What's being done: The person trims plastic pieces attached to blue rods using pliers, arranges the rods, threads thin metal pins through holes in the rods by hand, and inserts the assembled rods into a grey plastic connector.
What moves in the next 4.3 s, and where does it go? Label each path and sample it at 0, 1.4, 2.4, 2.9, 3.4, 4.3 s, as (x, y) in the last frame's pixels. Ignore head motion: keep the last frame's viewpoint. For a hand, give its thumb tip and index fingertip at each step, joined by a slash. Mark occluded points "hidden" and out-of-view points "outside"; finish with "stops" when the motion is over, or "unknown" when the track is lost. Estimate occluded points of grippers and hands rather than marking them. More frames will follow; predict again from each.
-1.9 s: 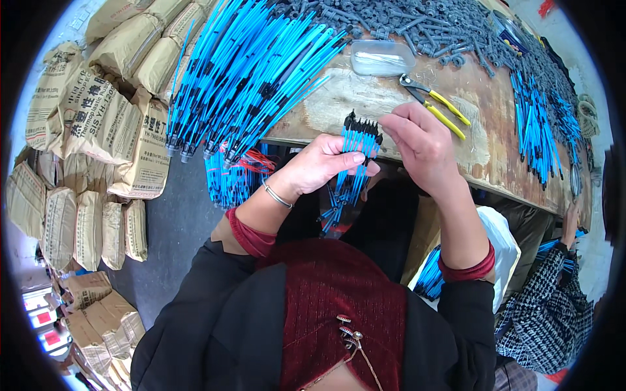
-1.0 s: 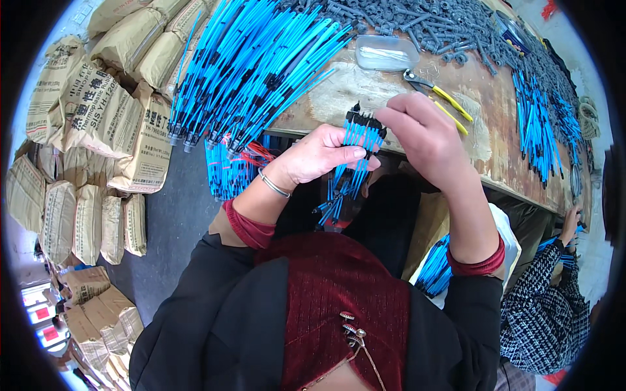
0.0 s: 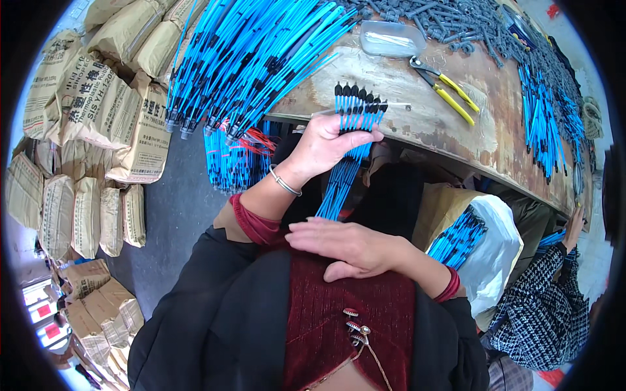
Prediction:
bundle of blue rods with black joints: (350, 149) (351, 167) (357, 158) stops
thin metal pin: (357, 114) (359, 158) (358, 141) (363, 143) (358, 143) (355, 145)
thin metal pin: hidden hidden (414, 122) (407, 119) (401, 115) (387, 118)
left hand: (368, 139)/(375, 132) (366, 173)/(381, 149) (367, 166)/(381, 143) stops
right hand: (329, 282)/(300, 226) (395, 36)/(395, 36) (429, 137)/(427, 123) (431, 134)/(420, 117) (424, 126)/(414, 112) (411, 130)/(408, 118)

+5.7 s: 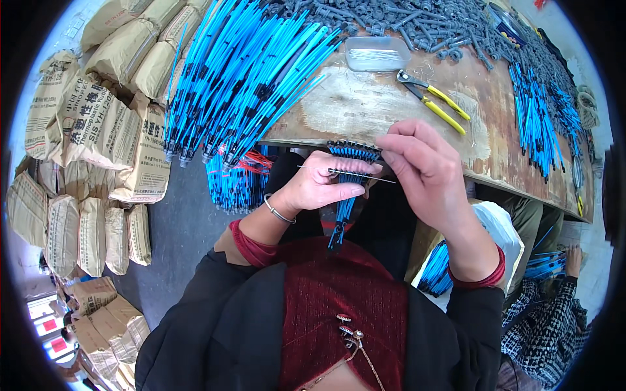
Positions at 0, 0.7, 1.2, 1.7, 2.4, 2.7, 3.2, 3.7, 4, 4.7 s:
bundle of blue rods with black joints: (347, 184) (346, 189) (341, 180) (344, 180) (350, 176) (352, 172) (359, 172) (361, 106) (353, 206) (353, 176)
thin metal pin: (349, 173) (345, 175) (344, 168) (346, 167) (348, 160) (351, 157) (363, 157) (349, 219) (336, 264) (340, 235)
thin metal pin: (362, 147) (354, 150) (354, 143) (350, 140) (372, 137) (364, 133) (372, 135) (358, 197) (348, 234) (363, 193)
left hand: (361, 189)/(375, 169) (360, 192)/(374, 174) (358, 178)/(372, 167) (360, 174)/(373, 164) (363, 172)/(372, 165) (365, 169)/(378, 163) (372, 172)/(380, 167) (374, 84)/(382, 77) (356, 212)/(371, 204) (359, 206)/(369, 201)
right hand: (387, 157)/(383, 138) (388, 162)/(361, 139) (388, 157)/(366, 138) (381, 161)/(365, 137) (411, 147)/(412, 143) (405, 137)/(410, 134) (403, 139)/(405, 126) (473, 132)/(475, 112) (445, 90)/(443, 81) (389, 46)/(389, 45)

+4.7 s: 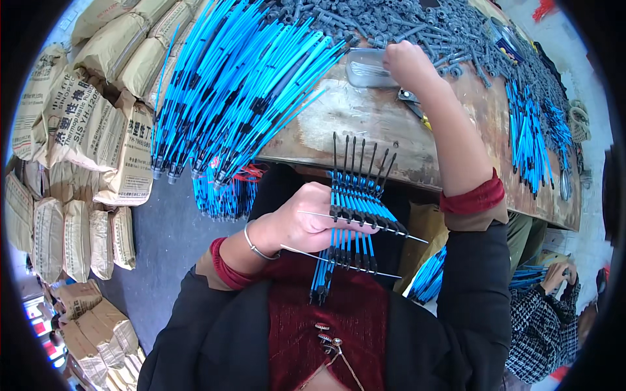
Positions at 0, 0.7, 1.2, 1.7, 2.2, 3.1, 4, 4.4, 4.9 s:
bundle of blue rods with black joints: (354, 205) (360, 210) (364, 214) (365, 215) (364, 215) (358, 213) (352, 205) (348, 200) (346, 199)
thin metal pin: (340, 264) (343, 270) (346, 275) (347, 275) (345, 273) (340, 266) (335, 250) (333, 245) (331, 243)
thin metal pin: (364, 222) (368, 231) (370, 238) (372, 240) (371, 239) (363, 234) (356, 221) (354, 216) (351, 214)
thin metal pin: hidden (405, 161) (415, 162) (407, 157) (405, 155) (394, 142) (385, 133) (380, 129) (380, 129)
right hand: (390, 60)/(390, 59) (422, 178)/(415, 165) (429, 180)/(423, 167) (424, 174)/(418, 163) (422, 170)/(415, 158) (413, 151)/(404, 144) (400, 138)/(397, 133) (397, 136)/(393, 130) (390, 135)/(382, 121)

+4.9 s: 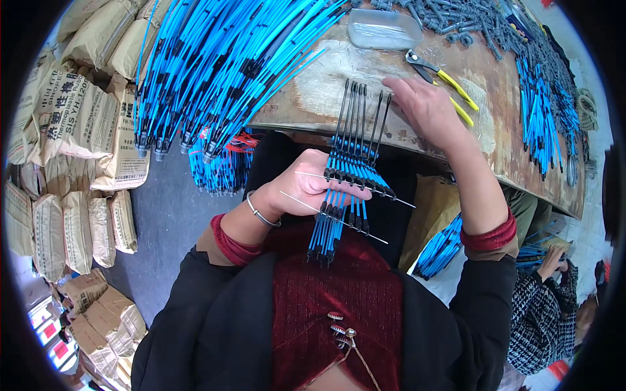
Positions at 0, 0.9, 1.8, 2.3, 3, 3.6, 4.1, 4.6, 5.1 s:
bundle of blue rods with black joints: (351, 168) (350, 176) (357, 178) (358, 179) (358, 177) (360, 174) (359, 175) (360, 171) (358, 239)
thin metal pin: (335, 218) (334, 226) (338, 227) (338, 228) (339, 225) (339, 223) (337, 222) (338, 217) (329, 313)
thin metal pin: (357, 185) (357, 195) (365, 197) (365, 200) (365, 197) (367, 194) (365, 195) (367, 188) (356, 305)
left hand: (353, 203)/(365, 194) (354, 207)/(365, 200) (356, 210)/(369, 203) (356, 210)/(368, 203) (359, 207)/(368, 201) (356, 204)/(372, 200) (356, 204)/(368, 199) (355, 200)/(370, 197) (346, 268)/(365, 259)
right hand: (398, 99)/(390, 84) (398, 111)/(366, 97) (410, 118)/(399, 112) (401, 116)/(383, 107) (405, 120)/(393, 112) (400, 116)/(382, 107) (401, 114)/(384, 105) (397, 109)/(378, 99) (391, 157)/(363, 146)

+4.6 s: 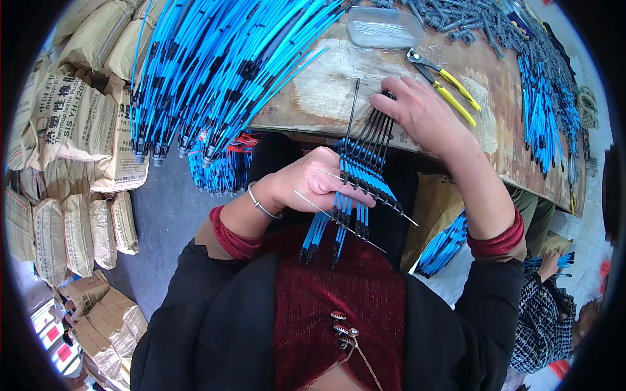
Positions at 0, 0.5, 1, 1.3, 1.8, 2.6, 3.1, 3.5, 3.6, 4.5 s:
bundle of blue rods with black joints: (361, 174) (359, 243) (339, 219) (350, 191) (353, 195) (349, 200) (347, 188) stops
thin metal pin: (339, 222) (331, 317) (326, 213) (346, 165) (364, 164) (368, 170) (374, 165) (370, 166) (370, 163) (356, 158)
thin metal pin: (369, 193) (358, 309) (356, 191) (364, 152) (370, 158) (369, 160) (374, 159) (376, 163) (373, 158) (359, 154)
left hand: (356, 205)/(371, 201) (348, 273)/(366, 263) (349, 237)/(357, 230) (358, 200)/(367, 193) (360, 211)/(368, 189) (364, 185)/(370, 174) (336, 159)/(343, 151) (340, 159)/(350, 152) (340, 157)/(349, 136) outside
right hand: (398, 110)/(379, 100) (393, 160)/(365, 149) (341, 212)/(324, 202) (356, 214)/(348, 181) (335, 196)/(367, 170) (335, 191)/(359, 171) (336, 181)/(352, 165) (338, 183)/(355, 169) (337, 180)/(355, 166) (338, 177)/(354, 164)

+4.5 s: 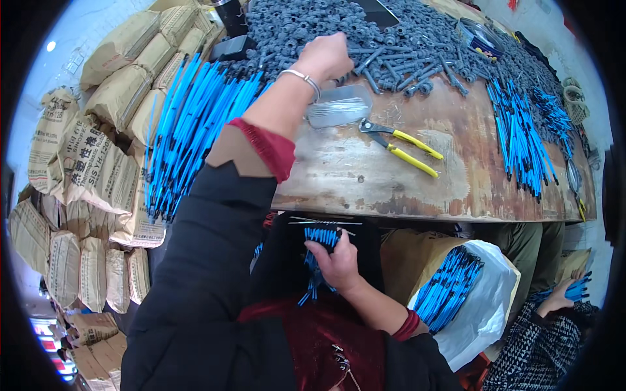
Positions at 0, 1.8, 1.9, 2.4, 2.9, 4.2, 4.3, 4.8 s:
bundle of blue rods with black joints: (319, 249) (308, 259) (307, 259) (309, 255) (309, 256) (303, 253) stops
thin metal pin: (327, 221) (317, 225) (316, 225) (310, 222) (310, 227) (296, 217) stops
left hand: (347, 63)/(340, 48) (270, 223)/(279, 200) (270, 224)/(280, 202) (283, 248)/(284, 209) (288, 240)/(282, 205) (284, 235)/(271, 212) (285, 234)/(271, 212) (278, 248)/(273, 220)
right hand: (309, 242)/(324, 230) (297, 252)/(310, 238) (297, 252)/(309, 238) (297, 250)/(310, 235) (294, 252)/(310, 236) (295, 241)/(307, 230) (295, 241)/(306, 230) (290, 246)/(302, 233)

